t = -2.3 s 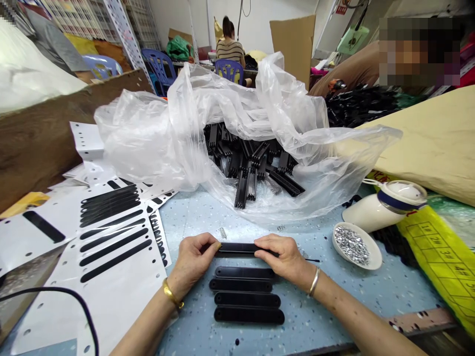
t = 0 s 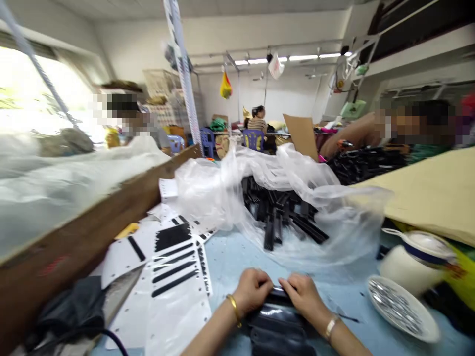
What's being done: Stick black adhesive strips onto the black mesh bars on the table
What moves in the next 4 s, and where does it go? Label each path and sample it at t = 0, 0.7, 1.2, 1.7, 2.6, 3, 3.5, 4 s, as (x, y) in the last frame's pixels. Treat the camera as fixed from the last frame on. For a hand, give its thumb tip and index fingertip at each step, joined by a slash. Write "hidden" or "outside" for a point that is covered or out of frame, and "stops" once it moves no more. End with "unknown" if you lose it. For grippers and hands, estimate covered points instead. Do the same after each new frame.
smooth black bar: (278, 294) (281, 299) (281, 301) (256, 323) (268, 310) (269, 292) (271, 281) (268, 294)
bunch of smooth black bars: (278, 328) (278, 328) (285, 332) outside outside (258, 325) (257, 316) (258, 316)
left hand: (271, 285)/(272, 294) (262, 294)/(267, 278) (264, 308)/(276, 291) outside outside (256, 331)/(255, 323) (250, 319)/(246, 323) (258, 307)/(251, 317)
right hand: (278, 276)/(290, 297) (297, 290)/(290, 279) (293, 297)/(281, 290) outside/(274, 333) (261, 335)/(273, 337) (264, 320)/(266, 308) (274, 294)/(268, 280) (271, 293)/(276, 298)

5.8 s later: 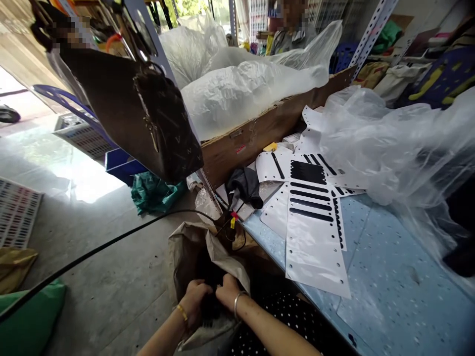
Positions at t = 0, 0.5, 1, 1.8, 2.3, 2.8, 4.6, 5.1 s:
black mesh bar: hidden hidden hidden hidden (454, 274) (408, 299) (418, 251) (418, 251)
black mesh bar: hidden hidden hidden outside outside (452, 291) hidden (429, 276)
black mesh bar: hidden hidden hidden outside outside (460, 336) (469, 339) (469, 339)
large translucent plastic bag: (416, 163) (416, 163) (416, 163) (416, 163) (416, 163) (416, 163) (452, 167) (429, 160)
right hand: (215, 291)/(214, 293) (245, 293)/(238, 291) outside/(470, 304) outside outside outside outside outside

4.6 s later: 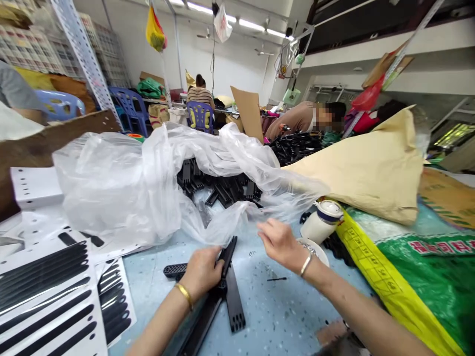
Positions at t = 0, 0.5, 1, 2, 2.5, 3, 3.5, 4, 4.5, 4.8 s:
black mesh bar: hidden (201, 283) (201, 283) (201, 283) (206, 289) (188, 292) stops
black mesh bar: (202, 324) (202, 324) (202, 324) (202, 324) (202, 324) (197, 339) (197, 336) (191, 330) (187, 320) (189, 319)
black mesh bar: (234, 299) (234, 299) (234, 299) (234, 299) (252, 282) (259, 291) stops
right hand: (259, 235)/(254, 231) (281, 264)/(273, 266) (249, 228)/(248, 230) (251, 298)/(251, 296) (255, 288)/(249, 275) (221, 315)/(217, 290) (229, 311)/(223, 308) (222, 293)/(221, 303) (224, 282)/(221, 286) (223, 257)/(226, 257)

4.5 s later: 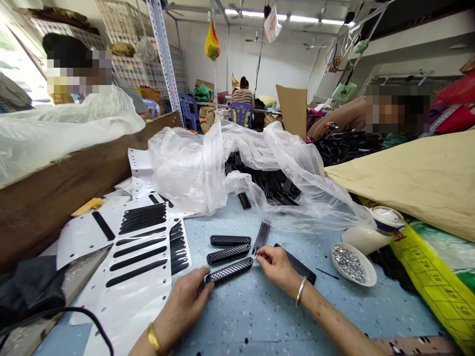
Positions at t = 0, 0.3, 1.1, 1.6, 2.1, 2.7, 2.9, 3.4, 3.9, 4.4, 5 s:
black mesh bar: (231, 240) (231, 240) (243, 257) (242, 250) (235, 251) (232, 257) (233, 266) (245, 286) stops
black mesh bar: (228, 254) (231, 252) (234, 268) stops
black mesh bar: (261, 237) (261, 239) (261, 239) (250, 231) (240, 240) (232, 248) (233, 255) (244, 276) stops
black mesh bar: (229, 271) (231, 270) (235, 279) stops
black mesh bar: (297, 265) (297, 265) (297, 265) (297, 265) (297, 265) (297, 265) (297, 265) (297, 265) (259, 259) (243, 265) (242, 271)
left hand: (210, 283)/(213, 275) (220, 278)/(226, 239) (233, 262)/(238, 247) (221, 252)/(231, 251) (221, 243)/(225, 240) (214, 239)/(216, 233) (219, 254)/(223, 245) (233, 264)/(235, 264) (221, 260)/(228, 254) (223, 262)/(229, 252) (225, 259)/(229, 258)
right hand: (258, 255)/(254, 258) (258, 236)/(260, 236) (259, 238)/(254, 222) (253, 235)/(243, 227) (247, 259)/(241, 238) (242, 258)/(227, 247) (240, 255)/(233, 250) (273, 267)/(270, 264) (265, 268)/(259, 260) (258, 255)/(251, 265) (255, 268)/(252, 265)

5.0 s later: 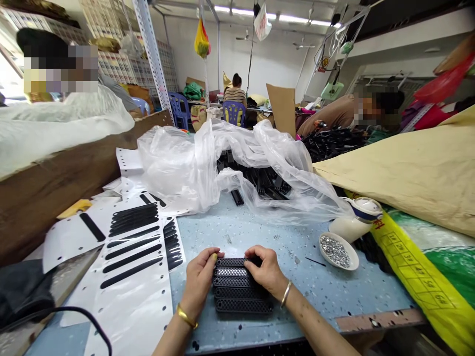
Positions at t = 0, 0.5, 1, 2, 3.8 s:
black mesh bar: (236, 282) (244, 280) (243, 268) stops
black mesh bar: (240, 293) (245, 290) (244, 277) stops
black mesh bar: (235, 272) (243, 270) (242, 260) stops
black mesh bar: (243, 307) (246, 301) (245, 286) stops
black mesh bar: (235, 263) (242, 260) (241, 250) stops
left hand: (218, 253)/(222, 252) (223, 264)/(223, 250) (223, 256)/(223, 246) (249, 247)/(253, 252) (220, 247)/(227, 250)
right hand: (248, 260)/(245, 257) (265, 252)/(256, 255) (268, 241)/(259, 244) (333, 246)/(329, 244) (313, 241)/(312, 242)

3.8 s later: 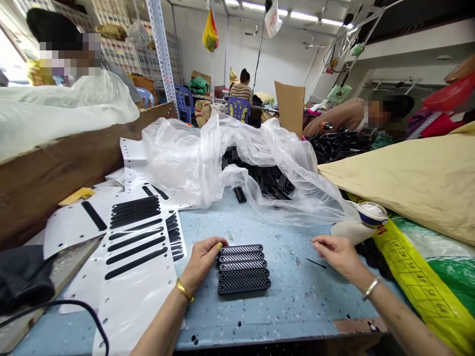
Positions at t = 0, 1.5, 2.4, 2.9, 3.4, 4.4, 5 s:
left hand: (222, 243)/(229, 247) (230, 247)/(230, 243) (231, 255)/(238, 254) (226, 249)/(230, 249) (221, 250)/(227, 246) (213, 258)/(227, 250) (213, 258)/(227, 249)
right hand: (316, 243)/(314, 243) (341, 249)/(338, 249) (249, 263)/(244, 269) (310, 249)/(307, 253) (344, 256)/(341, 254) (255, 250)/(252, 252) (264, 257)/(252, 251)

